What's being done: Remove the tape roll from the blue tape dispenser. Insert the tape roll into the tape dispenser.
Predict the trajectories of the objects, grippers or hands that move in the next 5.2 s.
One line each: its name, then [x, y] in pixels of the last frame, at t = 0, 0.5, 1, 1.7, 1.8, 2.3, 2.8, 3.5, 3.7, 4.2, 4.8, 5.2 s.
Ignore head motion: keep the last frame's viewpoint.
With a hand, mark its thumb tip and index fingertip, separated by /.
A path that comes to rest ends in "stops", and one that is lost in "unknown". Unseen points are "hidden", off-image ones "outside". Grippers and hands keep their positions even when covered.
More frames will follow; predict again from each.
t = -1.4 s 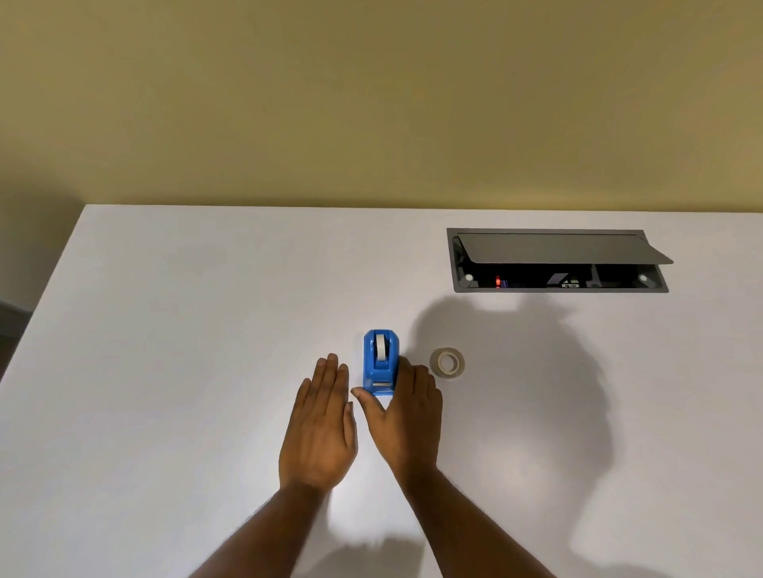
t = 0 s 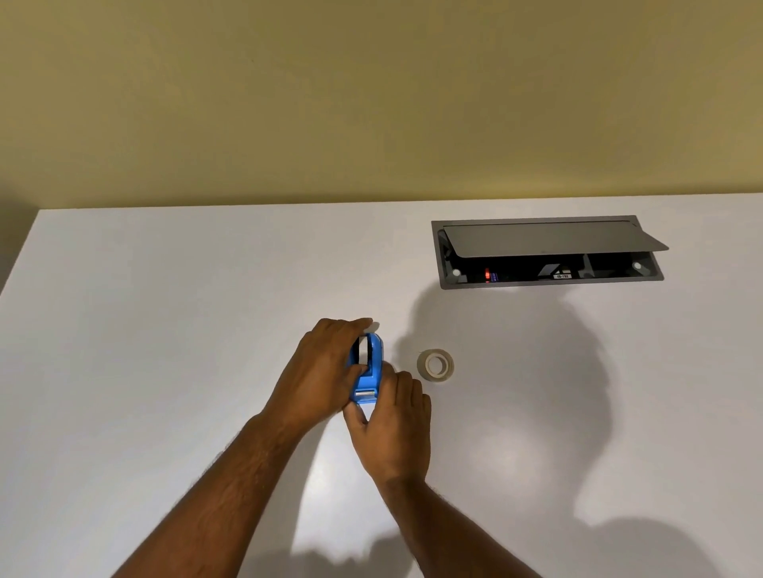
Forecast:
blue tape dispenser: [367, 371] [368, 370] [367, 371] [345, 440] stops
thin white tape roll: [364, 350] [361, 345] [351, 348] [355, 383] [356, 383] [356, 382] [363, 400] [371, 387] [363, 384] [283, 374] [285, 375] [280, 380]
black tape spindle: [368, 352] [368, 346] [354, 347] [362, 380] [365, 378] [368, 379] [385, 378] [391, 368] [386, 373] [426, 387] [433, 399] [435, 402]
left hand: [367, 366]/[367, 325] [368, 358]/[369, 328] [351, 363]/[349, 328] [355, 405]/[353, 343] [359, 403]/[356, 344] [357, 399]/[357, 345] [344, 406]/[355, 360] [375, 399]/[369, 352] [365, 394]/[362, 349] [292, 373]/[287, 354] [272, 389]/[284, 386] [270, 397]/[277, 390]
right hand: [343, 398]/[382, 370] [346, 398]/[381, 374] [339, 403]/[379, 368] [360, 398]/[364, 366] [362, 398]/[365, 368] [365, 395]/[363, 379] [401, 380]/[382, 372] [405, 378]/[397, 358] [399, 380]/[390, 365] [444, 391]/[429, 374] [448, 403]/[435, 384] [449, 407]/[438, 385]

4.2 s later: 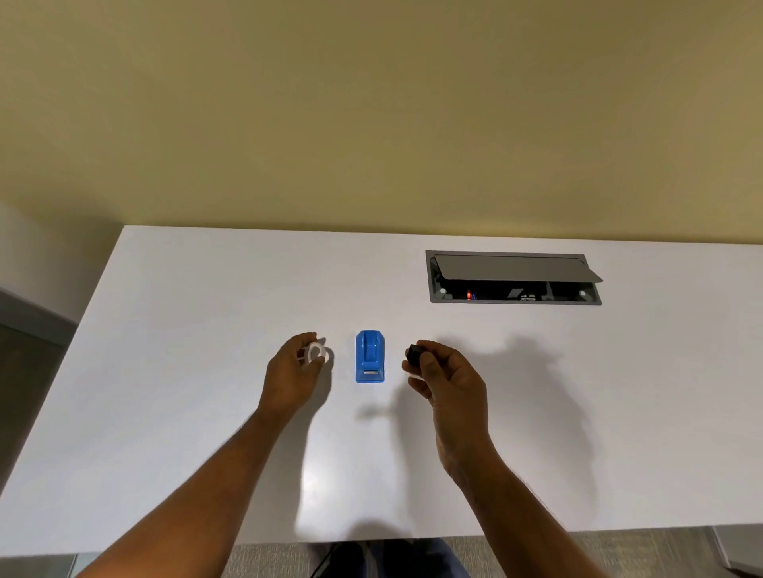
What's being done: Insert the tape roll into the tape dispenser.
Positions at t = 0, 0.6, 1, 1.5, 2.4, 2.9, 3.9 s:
black tape spindle: [415, 355] [419, 364] [420, 365] [406, 377] [383, 395] [378, 395] [390, 364]
full clear tape roll: [424, 354] [424, 354] [424, 354] [424, 354] [424, 354] [424, 357] [393, 374]
left hand: [321, 353]/[317, 340] [303, 367]/[311, 365] [301, 372]/[307, 367] [385, 374]/[396, 368] [372, 398]/[380, 386] [371, 397]/[378, 385] [380, 375]/[395, 353]
right hand: [426, 357]/[417, 346] [428, 366]/[420, 353] [428, 367]/[422, 353] [408, 383]/[413, 365] [417, 375]/[434, 343] [417, 370]/[426, 353] [382, 390]/[393, 340]

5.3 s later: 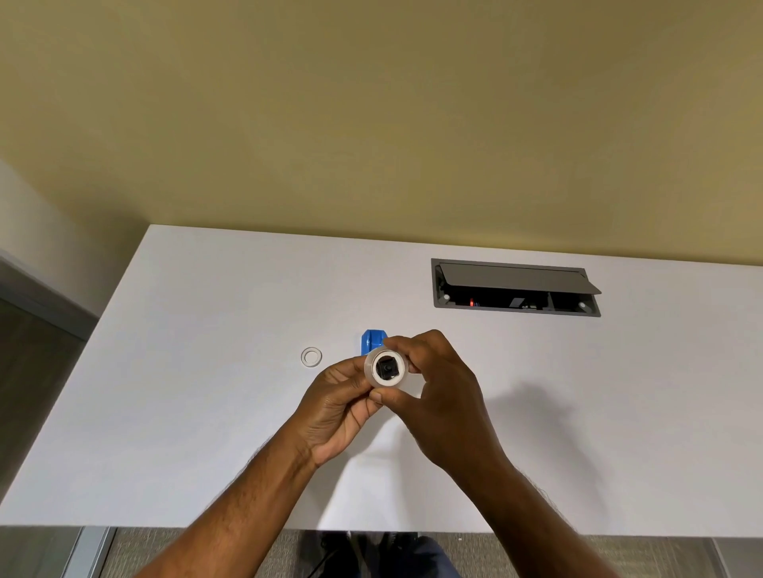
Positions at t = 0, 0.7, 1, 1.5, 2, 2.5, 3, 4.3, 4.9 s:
black tape spindle: [386, 367] [395, 357] [387, 360] [389, 361] [384, 364] [381, 366] [377, 368] [372, 340] [372, 338]
full clear tape roll: [385, 367] [392, 358] [394, 364] [395, 363] [397, 361] [395, 359] [382, 363] [377, 331] [376, 329]
left hand: [383, 369]/[395, 358] [383, 362]/[386, 343] [383, 369]/[381, 347] [387, 373]/[384, 351] [389, 371]/[387, 351] [388, 371]/[384, 353] [375, 376]/[373, 362] [353, 358]/[359, 350] [352, 369]/[356, 356]
right hand: [376, 392]/[385, 348] [396, 379]/[407, 336] [413, 372]/[407, 354] [407, 374]/[400, 353] [408, 369]/[401, 350] [407, 369]/[397, 351] [386, 387]/[384, 352] [378, 348]/[378, 327] [378, 346]/[378, 327]

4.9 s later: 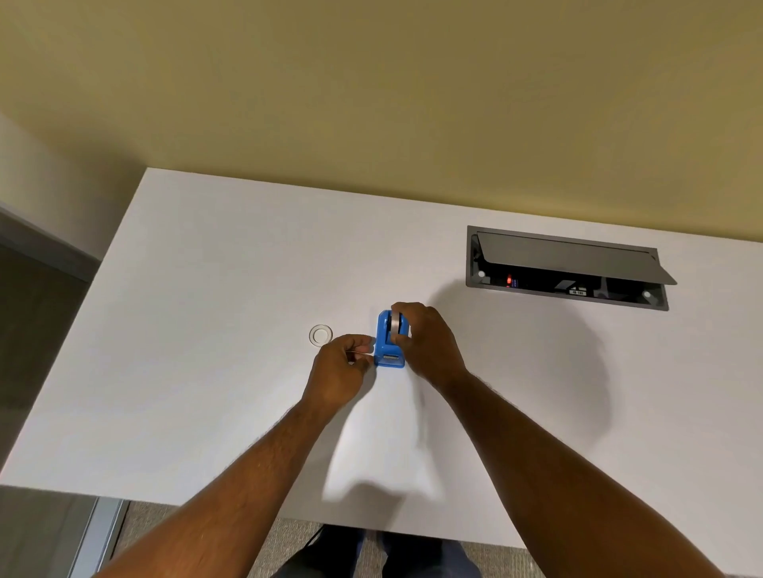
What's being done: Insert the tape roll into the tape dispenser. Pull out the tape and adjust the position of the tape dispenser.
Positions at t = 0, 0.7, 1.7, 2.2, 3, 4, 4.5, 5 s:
left hand: [364, 359]/[370, 343] [366, 365]/[371, 352] [372, 374]/[371, 360] [394, 374]/[382, 311] [396, 366]/[386, 310] stops
right hand: [396, 333]/[398, 309] [400, 341]/[404, 309] [402, 318]/[399, 322] [394, 324]/[401, 327] [402, 375]/[396, 375] [390, 379]/[390, 369] [390, 382]/[393, 373] [395, 387]/[395, 370]

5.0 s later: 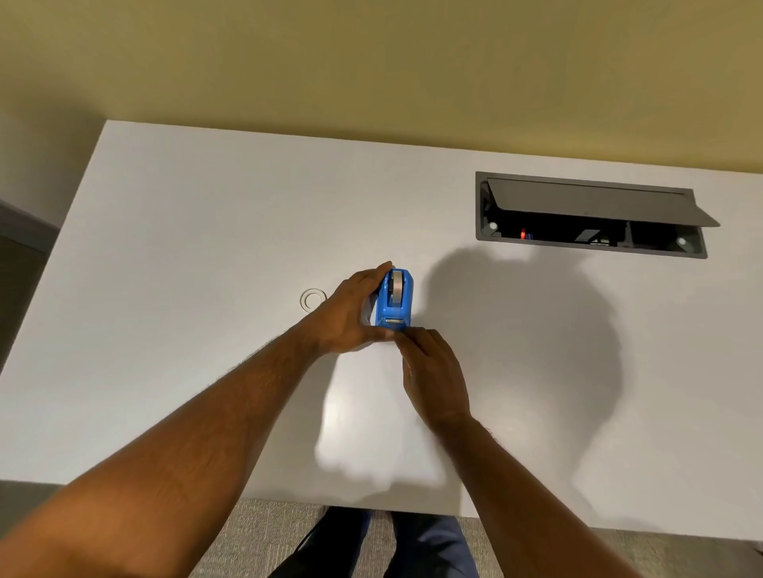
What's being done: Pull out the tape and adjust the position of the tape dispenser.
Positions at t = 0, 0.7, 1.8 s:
left hand: [397, 334]/[387, 265] [404, 331]/[393, 271] [371, 326]/[383, 274]
right hand: [400, 354]/[399, 336] [408, 366]/[404, 339] [412, 326]/[420, 290]

